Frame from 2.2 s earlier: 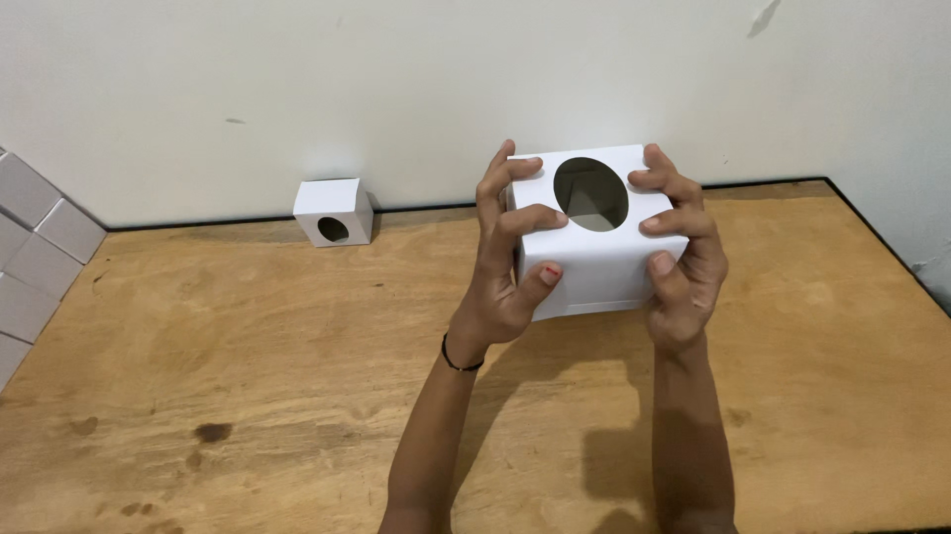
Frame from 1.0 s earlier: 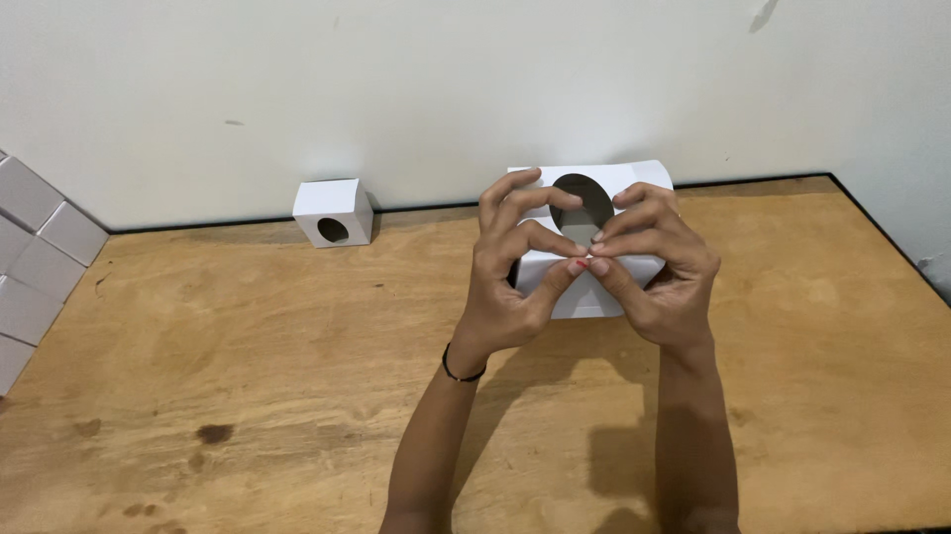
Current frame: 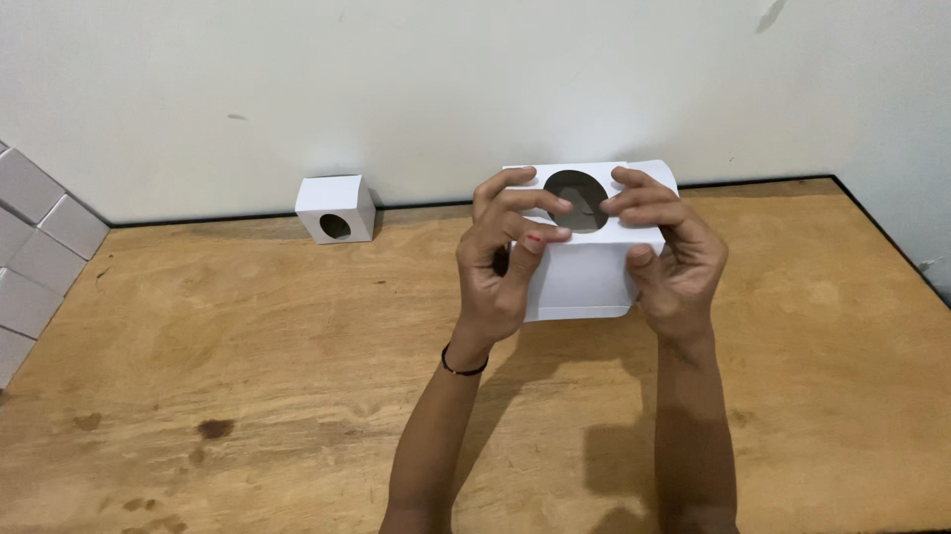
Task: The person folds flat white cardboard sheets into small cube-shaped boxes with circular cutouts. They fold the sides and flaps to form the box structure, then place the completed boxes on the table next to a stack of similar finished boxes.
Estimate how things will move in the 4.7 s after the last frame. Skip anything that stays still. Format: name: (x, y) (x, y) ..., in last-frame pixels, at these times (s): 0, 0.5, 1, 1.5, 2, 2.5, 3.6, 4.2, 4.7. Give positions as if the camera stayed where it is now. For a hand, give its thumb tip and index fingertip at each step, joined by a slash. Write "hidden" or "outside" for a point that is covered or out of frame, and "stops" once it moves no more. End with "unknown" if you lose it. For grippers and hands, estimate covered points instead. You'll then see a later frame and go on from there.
white cardboard box with round cutout: (581, 239) (569, 242) (575, 246) (565, 248) (564, 253) (561, 257) (552, 259) (579, 240) (577, 245)
left hand: (536, 236)/(570, 238) (503, 221)/(550, 233) (527, 220)/(567, 227) (516, 203)/(544, 217) (565, 236)/(555, 232) (567, 236)/(557, 233) (512, 190)/(528, 198) (574, 264)/(562, 183) (575, 251)/(564, 200)
right hand: (635, 249)/(622, 220) (661, 224)/(603, 220) (674, 219)/(613, 226) (629, 214)/(595, 209) (574, 240)/(581, 229) (616, 225)/(581, 235) (572, 324)/(575, 257) (615, 262)/(607, 212) (609, 261)/(596, 212)

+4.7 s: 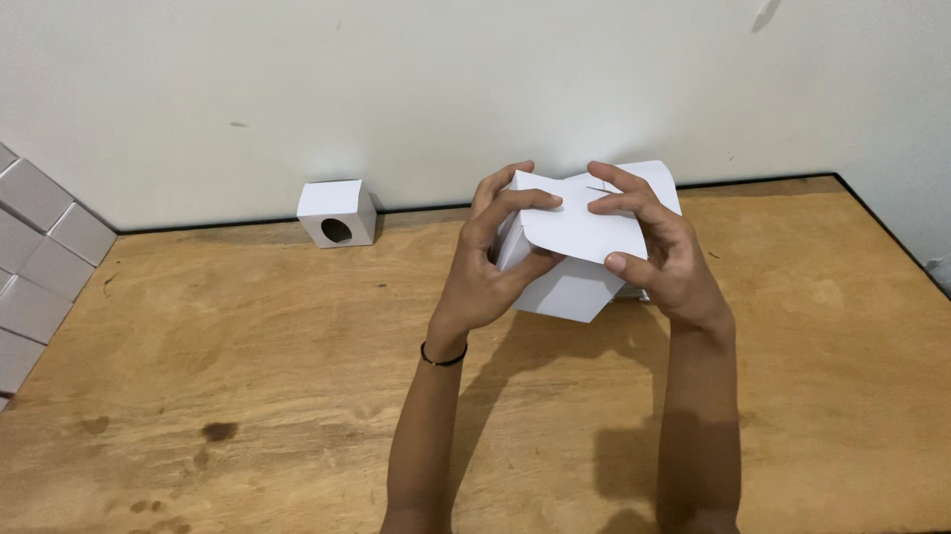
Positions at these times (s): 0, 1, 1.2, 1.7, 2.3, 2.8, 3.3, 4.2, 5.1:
white cardboard box with round cutout: (572, 246) (587, 248) (586, 248) (583, 257) (588, 260) (576, 257) (572, 256) (578, 258) (570, 270)
left hand: (570, 253)/(558, 202) (560, 223)/(558, 212) (559, 223)/(556, 215) (581, 238)/(573, 232) (558, 226)/(585, 232) (506, 211)/(562, 223) (558, 241)/(532, 164) (540, 211)/(550, 192) (580, 266)/(562, 180)
right hand: (604, 262)/(591, 213) (616, 225)/(603, 209) (607, 224)/(601, 219) (582, 248)/(589, 231) (585, 240)/(592, 234) (633, 224)/(602, 231) (647, 210)/(605, 210) (604, 229)/(606, 206) (586, 252)/(573, 222)

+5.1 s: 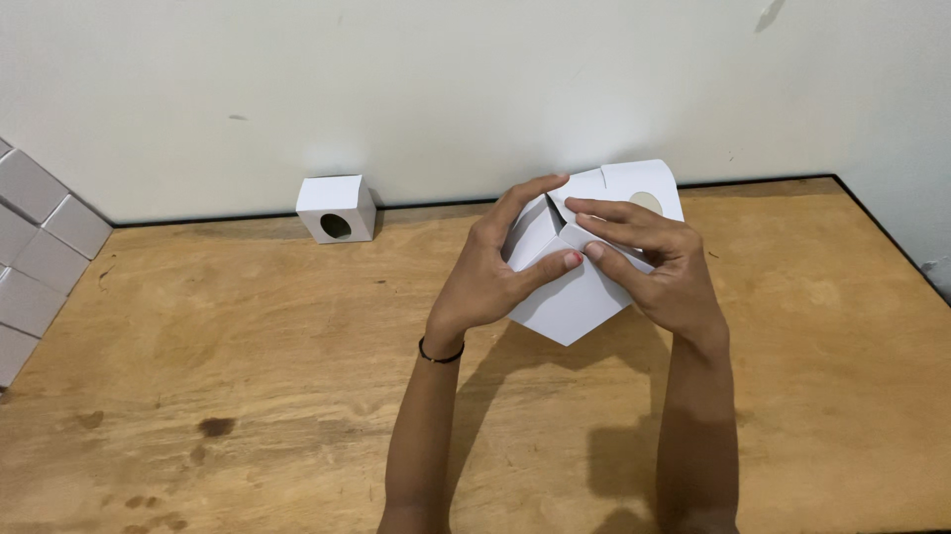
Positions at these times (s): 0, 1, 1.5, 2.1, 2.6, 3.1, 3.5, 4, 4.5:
white cardboard box with round cutout: (574, 267) (572, 268) (568, 258) (570, 241) (557, 263) (590, 244) (593, 242) (594, 246) (590, 251)
left hand: (584, 263)/(567, 177) (580, 259)/(572, 189) (571, 254)/(563, 189) (530, 267)/(525, 178) (523, 244)/(543, 213) (563, 259)/(577, 237) (518, 287)/(572, 228) (588, 330)/(509, 158) (559, 251)/(586, 235)
right hand: (590, 250)/(577, 219) (586, 254)/(568, 225) (584, 257)/(571, 223) (606, 284)/(627, 183) (579, 324)/(598, 252) (645, 251)/(629, 239) (650, 269)/(637, 256) (663, 251)/(652, 147) (631, 265)/(642, 233)

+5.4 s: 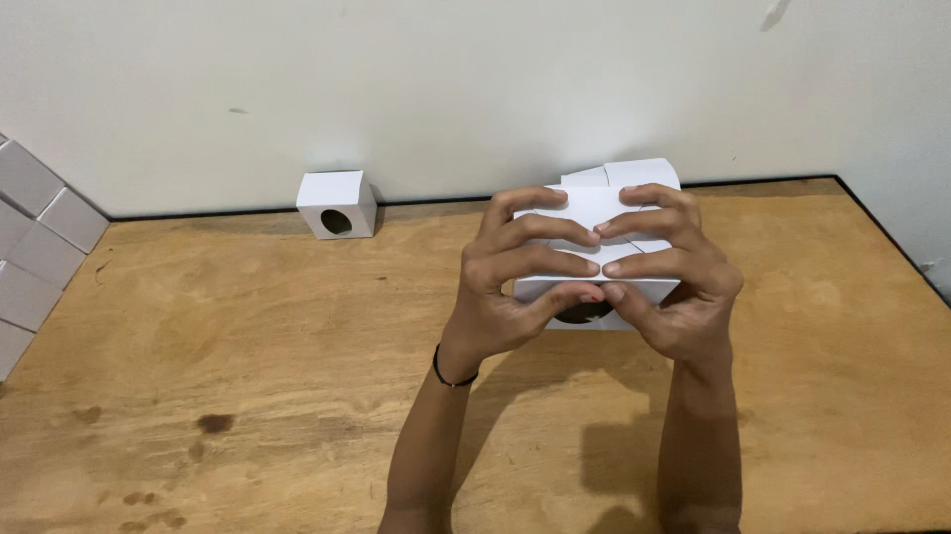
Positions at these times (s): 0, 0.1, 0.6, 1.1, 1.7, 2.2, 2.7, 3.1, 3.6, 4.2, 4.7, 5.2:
white cardboard box with round cutout: (596, 260) (594, 259) (612, 264) (606, 209) (597, 213) (598, 237) (581, 242) (592, 241) (565, 220) (600, 199) (595, 189) (524, 165)
left hand: (603, 293)/(597, 272) (596, 293)/(591, 279) (597, 329)/(571, 185) (628, 304)/(585, 198) (590, 257)/(591, 262) (586, 302)/(506, 168) (546, 234)/(549, 204) (545, 231)/(573, 227) (483, 176)/(513, 175) (556, 229)/(517, 143) (556, 247)/(524, 161) (490, 203)/(479, 148)
right hand: (597, 288)/(605, 273) (600, 289)/(604, 280) (719, 248)/(693, 248) (634, 259)/(638, 242) (636, 262)/(631, 257) (669, 265)/(655, 262) (673, 235)/(661, 222) (655, 232)/(645, 235) (616, 267)/(610, 204) (692, 184)/(637, 166) (614, 228)/(643, 173) (554, 211)/(574, 165)

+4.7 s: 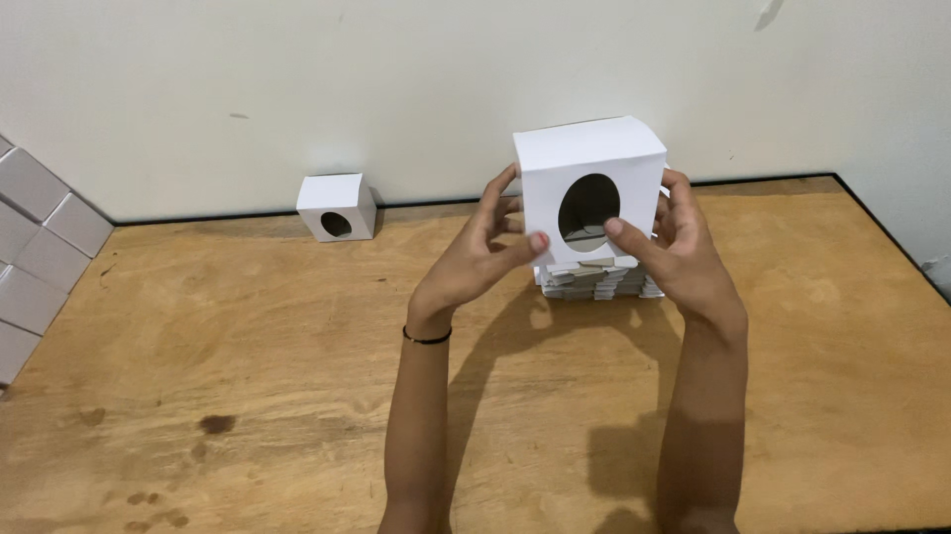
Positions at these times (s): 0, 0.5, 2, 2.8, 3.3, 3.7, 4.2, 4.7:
white cardboard box with round cutout: (590, 190) (521, 166) (397, 203) stops
left hand: (550, 247)/(519, 162) (487, 204)/(476, 151) (388, 241)/(368, 224) (393, 241)/(366, 227) (380, 244)/(355, 230) (419, 191)/(421, 179) (571, 192)/(579, 188) (616, 221)/(598, 203)
right hand: (610, 228)/(638, 173) (550, 212)/(569, 167) (421, 216)/(429, 213) (418, 224)/(425, 219) (426, 226)/(437, 212) (456, 188)/(460, 171) (599, 194)/(608, 170) (671, 216)/(697, 207)

